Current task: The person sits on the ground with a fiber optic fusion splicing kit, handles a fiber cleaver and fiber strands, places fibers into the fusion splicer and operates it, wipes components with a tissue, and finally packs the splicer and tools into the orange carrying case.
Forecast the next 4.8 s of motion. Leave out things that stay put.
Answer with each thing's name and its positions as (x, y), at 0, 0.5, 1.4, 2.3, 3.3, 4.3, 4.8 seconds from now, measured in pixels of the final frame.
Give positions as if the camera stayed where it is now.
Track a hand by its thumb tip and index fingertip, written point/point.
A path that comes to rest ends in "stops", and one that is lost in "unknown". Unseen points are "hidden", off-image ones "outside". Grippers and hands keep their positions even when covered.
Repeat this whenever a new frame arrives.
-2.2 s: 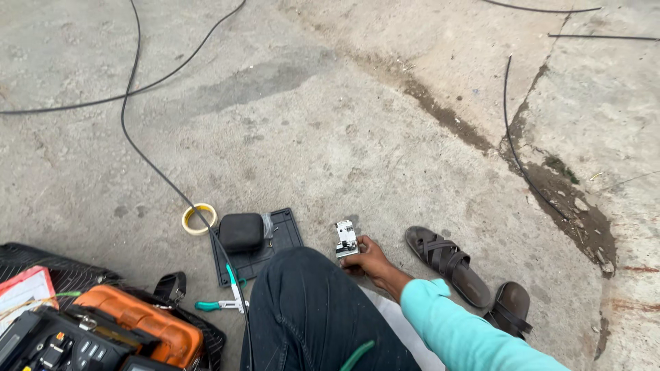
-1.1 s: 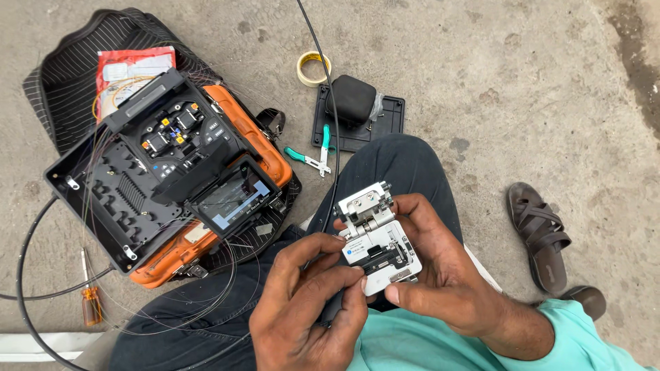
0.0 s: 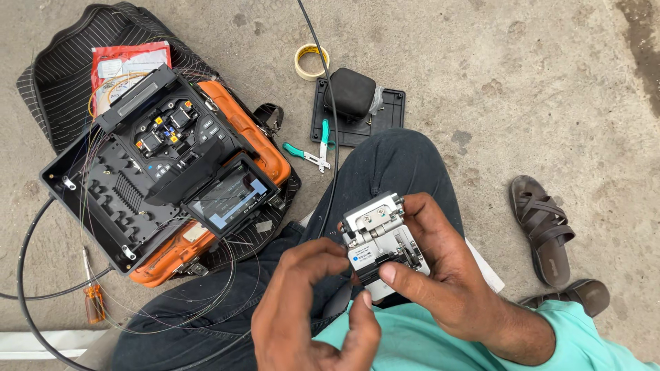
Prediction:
silver fiber cleaver: (384, 254) (383, 257) (385, 255) (391, 247) (404, 238) (474, 213) (462, 172)
thin optical fiber strand: (363, 276) (366, 277) hidden hidden (403, 284) (353, 215) (330, 183)
left hand: (359, 295)/(340, 265) (359, 286)/(344, 252) (352, 281)/(346, 219) (417, 290)/(391, 257) (396, 288)/(378, 248) (292, 235)/(292, 234) (323, 192)/(323, 184)
right hand: (389, 269)/(385, 215) (398, 300)/(382, 216) (402, 299)/(386, 215) (423, 316)/(402, 194) (442, 271)/(409, 197) (494, 239)/(515, 164) (441, 173)/(483, 150)

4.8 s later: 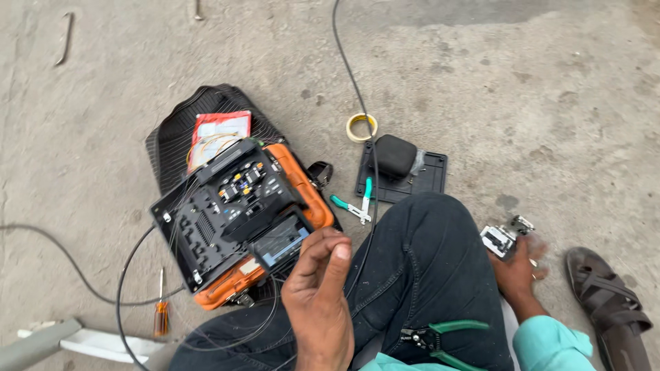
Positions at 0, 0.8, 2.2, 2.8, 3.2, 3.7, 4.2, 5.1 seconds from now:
silver fiber cleaver: (502, 239) (515, 219) stops
thin optical fiber strand: (351, 242) (268, 186) (257, 151) (258, 152) (256, 151) (259, 152) (260, 152) (254, 153)
left hand: (345, 249)/(346, 242) (263, 198)/(257, 183) (228, 151)/(227, 148) (227, 152)/(225, 149) (227, 154)/(224, 150) (197, 164)/(191, 148) (232, 170)/(226, 151) (225, 153)/(226, 148)
right hand: (474, 239)/(520, 219) (277, 209)/(270, 192) (268, 153)/(263, 147) (270, 155)/(264, 148) (267, 154)/(262, 148) (269, 154)/(264, 148) (270, 155)/(264, 146) (263, 155)/(256, 147)

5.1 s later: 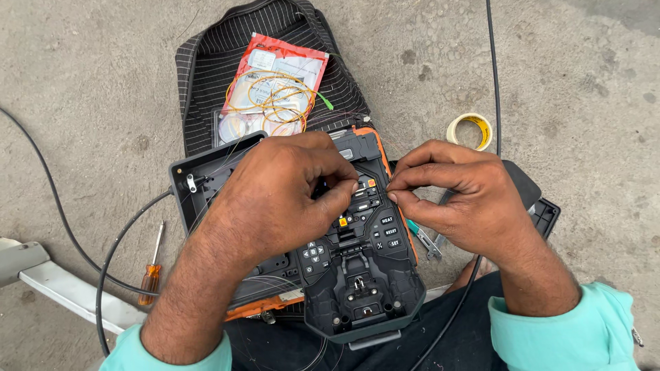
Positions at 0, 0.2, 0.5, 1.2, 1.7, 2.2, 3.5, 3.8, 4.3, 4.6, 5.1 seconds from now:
black fusion splicer wind cover: (362, 293) (362, 293) (362, 293) (362, 293) (369, 283) (343, 210) (336, 232) stops
left hand: (347, 191)/(348, 179) (347, 194)/(347, 179) (348, 192)/(346, 181) (351, 199)/(347, 186) (381, 338)/(389, 307) (332, 200)/(326, 172) outside outside outside outside outside
right hand: (397, 201)/(392, 184) (397, 202)/(392, 185) (396, 203)/(391, 186) (397, 202)/(392, 185) (399, 199)/(396, 186) (404, 199)/(398, 186) outside outside outside/(350, 367) outside/(294, 354) outside/(338, 370)

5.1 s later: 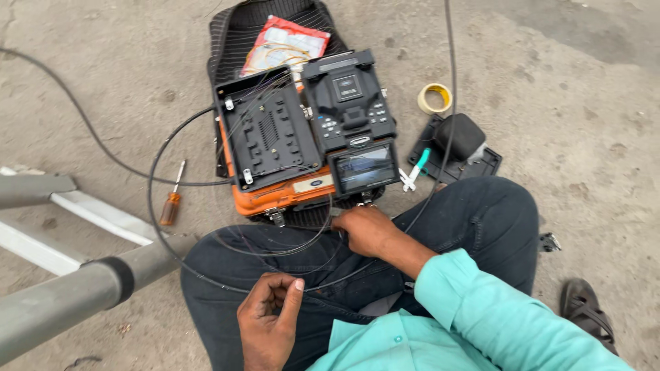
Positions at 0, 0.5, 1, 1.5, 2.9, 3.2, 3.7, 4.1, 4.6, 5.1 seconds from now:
clear splice protection sleeve: hidden (347, 274) (354, 241) (351, 225) (325, 246) (352, 266) (353, 208) (351, 216) (349, 227) (332, 215)
left hand: (300, 284)/(296, 286) (350, 288)/(339, 258) (353, 265)/(352, 251) (337, 275)/(325, 242) (340, 262)/(336, 256) (360, 280)/(355, 278) (350, 278)/(347, 255) (408, 233)/(389, 195) (349, 234)/(344, 231) (321, 202)/(325, 200)
right hand: (354, 236)/(338, 231) (357, 276)/(350, 264) (353, 239)/(347, 212) (352, 223)/(351, 188) (416, 229)/(409, 198) (366, 282)/(358, 264) (360, 221)/(355, 222) (355, 263)/(356, 241) (357, 237)/(350, 235) (360, 244)/(354, 249)

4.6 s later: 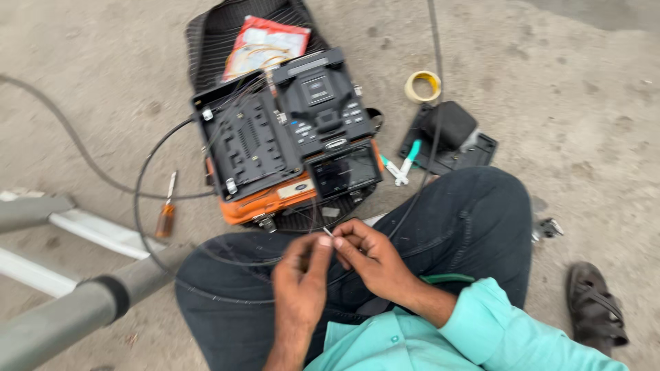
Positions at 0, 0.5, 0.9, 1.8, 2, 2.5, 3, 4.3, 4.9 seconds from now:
clear splice protection sleeve: (328, 232) (309, 222) (282, 188) (269, 146) (269, 120) (273, 110) hidden (272, 104) (273, 104)
left hand: (328, 240)/(323, 237) (295, 210)/(301, 207) (269, 169)/(277, 171) (268, 142)/(269, 144) (266, 118)/(265, 118) (266, 117)/(268, 110) (264, 108)/(264, 99) (269, 109)/(268, 98) (274, 107)/(274, 97)
right hand: (337, 242)/(330, 239) (340, 249)/(336, 253) (372, 227)/(366, 184) (327, 236)/(319, 230) (320, 237)/(313, 223) (459, 192)/(472, 165) (446, 179)/(455, 165) (441, 174)/(449, 159) (310, 87)/(304, 45)

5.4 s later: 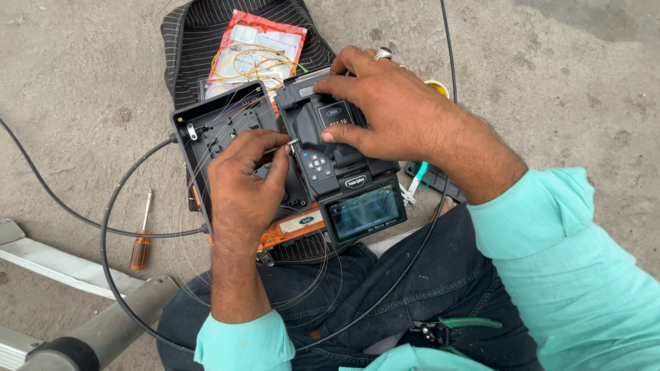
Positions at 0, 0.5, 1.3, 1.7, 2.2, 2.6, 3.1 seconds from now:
black fusion splicer wind cover: (336, 122) (336, 121) (340, 135) (354, 171) stops
clear splice protection sleeve: (287, 144) (287, 145) (288, 144) (290, 135) (294, 128) (294, 128) (295, 122)
left hand: (286, 148)/(286, 137) (285, 148)/(286, 138) (283, 148)/(282, 137) (283, 142)/(282, 129) (288, 138)/(285, 125) (288, 134)/(287, 124) (287, 130)/(285, 117)
right hand: (327, 140)/(320, 86) (326, 142)/(321, 87) (346, 162)/(343, 116) (357, 182)/(339, 121) (319, 132)/(314, 118) (348, 132)/(340, 105) (355, 98)/(346, 81)

